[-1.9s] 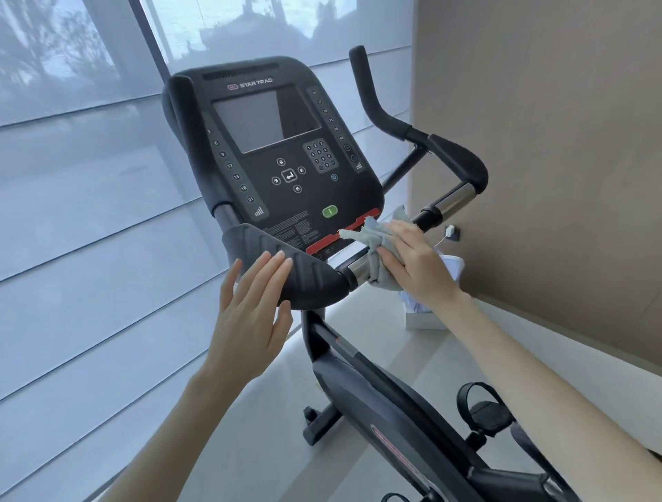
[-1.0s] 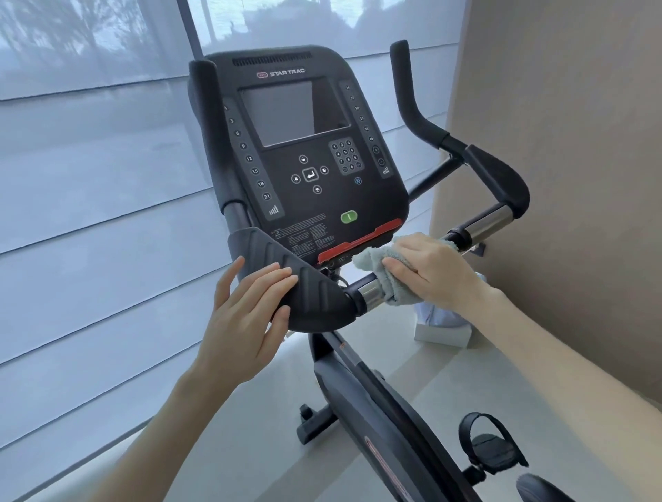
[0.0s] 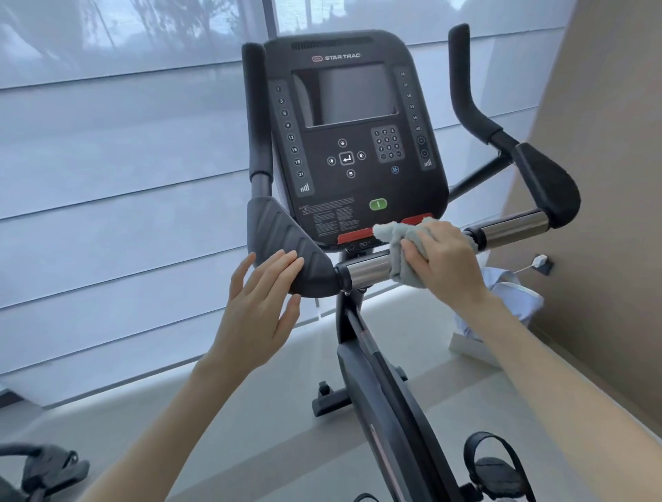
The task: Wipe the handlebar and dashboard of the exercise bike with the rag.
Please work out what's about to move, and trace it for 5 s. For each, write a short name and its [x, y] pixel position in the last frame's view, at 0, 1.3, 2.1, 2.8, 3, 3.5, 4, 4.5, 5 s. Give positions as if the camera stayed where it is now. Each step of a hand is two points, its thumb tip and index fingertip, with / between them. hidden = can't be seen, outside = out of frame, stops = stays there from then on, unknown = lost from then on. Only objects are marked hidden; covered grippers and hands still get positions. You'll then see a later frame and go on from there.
light blue-green rag: [405, 249] [398, 251] [411, 226] [277, 244] [294, 261] [405, 249] [380, 267] [422, 246] [412, 251]
left hand: [294, 289]/[296, 261] [296, 307]/[298, 268] [297, 291]/[297, 261] [233, 292]/[224, 252] [243, 288]/[240, 251] [296, 287]/[300, 261] [348, 279]/[348, 253] [346, 274]/[343, 258] [341, 275]/[338, 259]
right hand: [411, 232]/[417, 232] [407, 254]/[402, 224] [420, 207]/[421, 225] [265, 251]/[261, 220] [288, 282]/[278, 250] [406, 242]/[403, 230] [371, 256]/[373, 250] [417, 219]/[425, 244] [409, 236]/[406, 237]

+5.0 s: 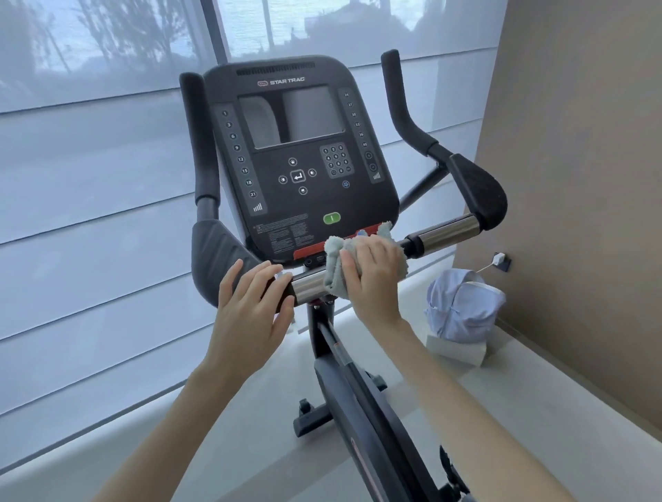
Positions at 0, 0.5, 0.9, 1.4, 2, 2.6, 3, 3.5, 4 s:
light blue-green rag: [355, 262] [372, 256] [352, 287] [360, 268] [387, 246] [343, 268] [356, 260] [241, 243] [234, 279]
left hand: [285, 292]/[283, 276] [286, 298]/[285, 274] [274, 311]/[284, 280] [271, 322]/[285, 285] [257, 325]/[261, 289] [257, 322]/[259, 290] [258, 323]/[259, 291] [195, 331]/[193, 298] [187, 334]/[177, 294]
right hand: [349, 248]/[349, 249] [358, 259]/[364, 245] [361, 293]/[369, 271] [343, 265]/[373, 257] [366, 237]/[369, 232] [332, 266]/[332, 260] [349, 238]/[359, 257] [239, 215]/[236, 228] [226, 312]/[216, 283]

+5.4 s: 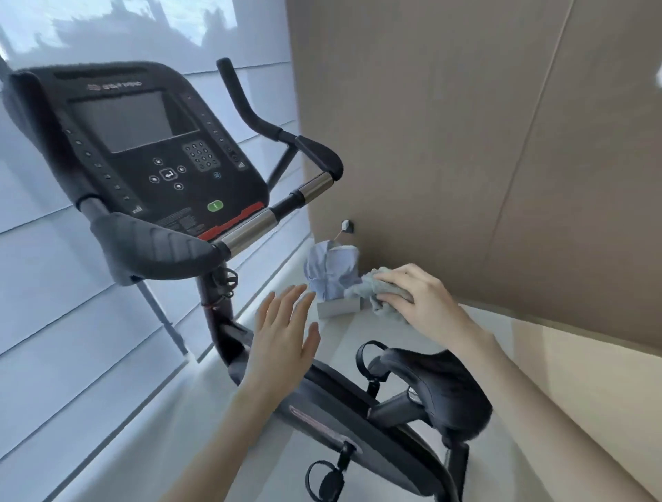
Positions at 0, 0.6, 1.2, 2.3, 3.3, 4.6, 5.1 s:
light blue-green rag: [376, 291] outside outside [514, 192] [345, 169] [246, 68] [249, 103]
left hand: [312, 321]/[310, 296] [606, 395]/[579, 358] outside [509, 203]/[484, 202] [344, 181]/[330, 175] [284, 129]/[276, 119] [289, 138]/[280, 132]
right hand: [381, 295]/[374, 276] outside outside [516, 195]/[511, 185] [346, 171]/[341, 164] [248, 69]/[241, 62] [260, 107]/[248, 108]

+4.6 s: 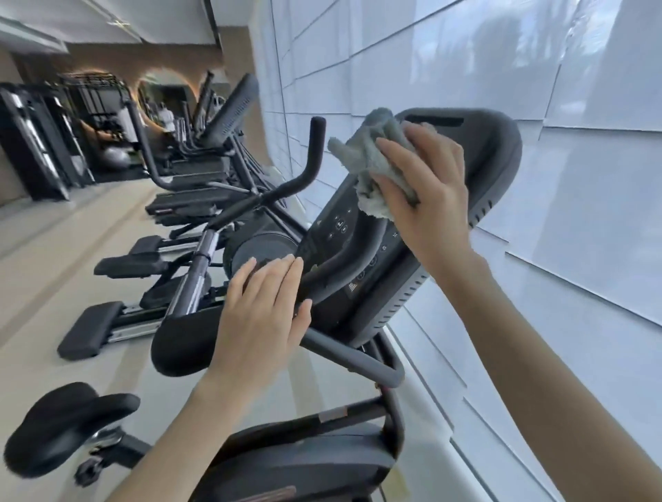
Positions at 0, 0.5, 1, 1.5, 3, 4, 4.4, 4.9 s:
light blue-green rag: [379, 160] [361, 225] [376, 155] [370, 221] [374, 149] [368, 178] [331, 265] [361, 142]
left hand: [302, 297]/[292, 262] [286, 309]/[289, 283] [285, 308]/[287, 283] [284, 308]/[287, 283] [285, 311]/[288, 285] [282, 311]/[285, 288] stops
right hand: [382, 165]/[383, 144] [347, 242]/[345, 226] [364, 164]/[364, 148] [364, 231]/[361, 212] [355, 169]/[357, 161] [357, 192]/[360, 177] [318, 282]/[318, 264] [352, 158]/[354, 148]

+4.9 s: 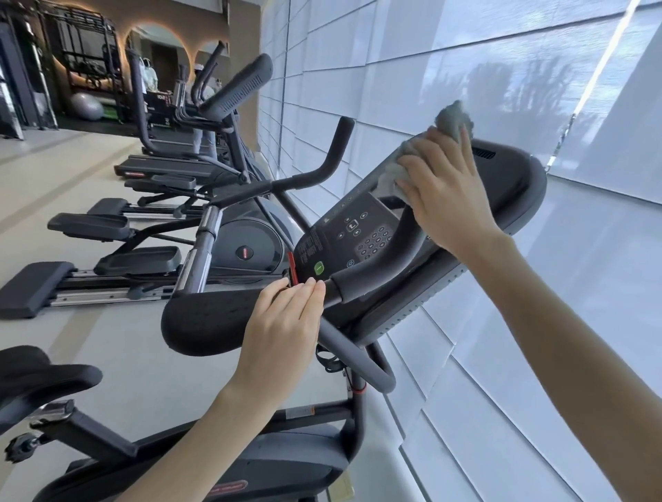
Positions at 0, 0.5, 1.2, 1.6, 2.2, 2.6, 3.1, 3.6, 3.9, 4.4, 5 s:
light blue-green rag: [422, 155] [379, 247] [430, 169] [394, 256] [446, 200] [424, 204] [425, 252] [391, 257] [357, 286] [445, 173] [381, 265]
left hand: [309, 308]/[318, 284] [307, 308]/[318, 286] [326, 294]/[323, 281] [312, 303]/[322, 287] [334, 303]/[329, 282] [330, 296]/[325, 283] [319, 300]/[328, 284] [314, 299]/[328, 281] [310, 301]/[327, 285] [314, 303]/[328, 284] [306, 308]/[322, 286]
right hand: [411, 169]/[412, 159] [357, 256]/[365, 259] [420, 190]/[429, 166] [380, 274]/[394, 247] [429, 217]/[444, 190] [407, 225]/[427, 198] [407, 267]/[419, 243] [369, 268]/[385, 247] [334, 307]/[351, 279] [419, 181]/[430, 155] [358, 282]/[365, 262]

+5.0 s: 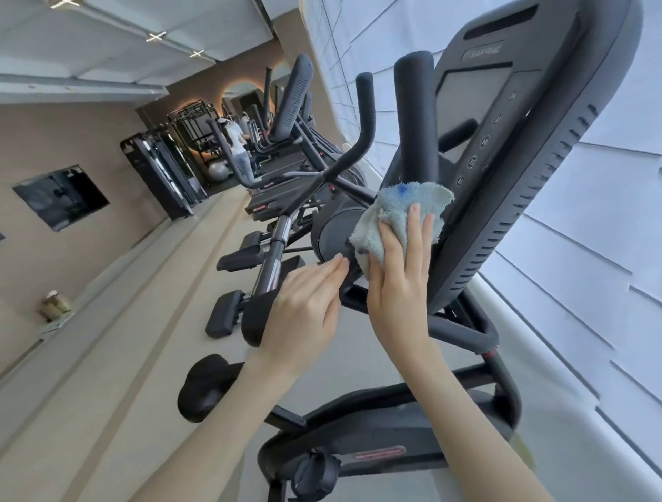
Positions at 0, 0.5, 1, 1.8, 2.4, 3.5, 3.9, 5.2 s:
light blue-green rag: [397, 220] [381, 173] [326, 264] [317, 264] [386, 201] [394, 109] [394, 176] [241, 311]
left hand: [331, 288]/[342, 262] [287, 301]/[303, 280] [249, 325]/[266, 312] [251, 323]/[270, 315] [237, 315]/[258, 306] [247, 303]/[255, 306] [249, 306]/[256, 307] [245, 309]/[252, 304]
right hand: [374, 247]/[381, 224] [369, 201]/[374, 187] [319, 277]/[321, 270] [310, 271]/[317, 270] [376, 213]/[387, 212] [383, 149]/[414, 134] [385, 204]/[402, 209] [239, 311]/[244, 309]

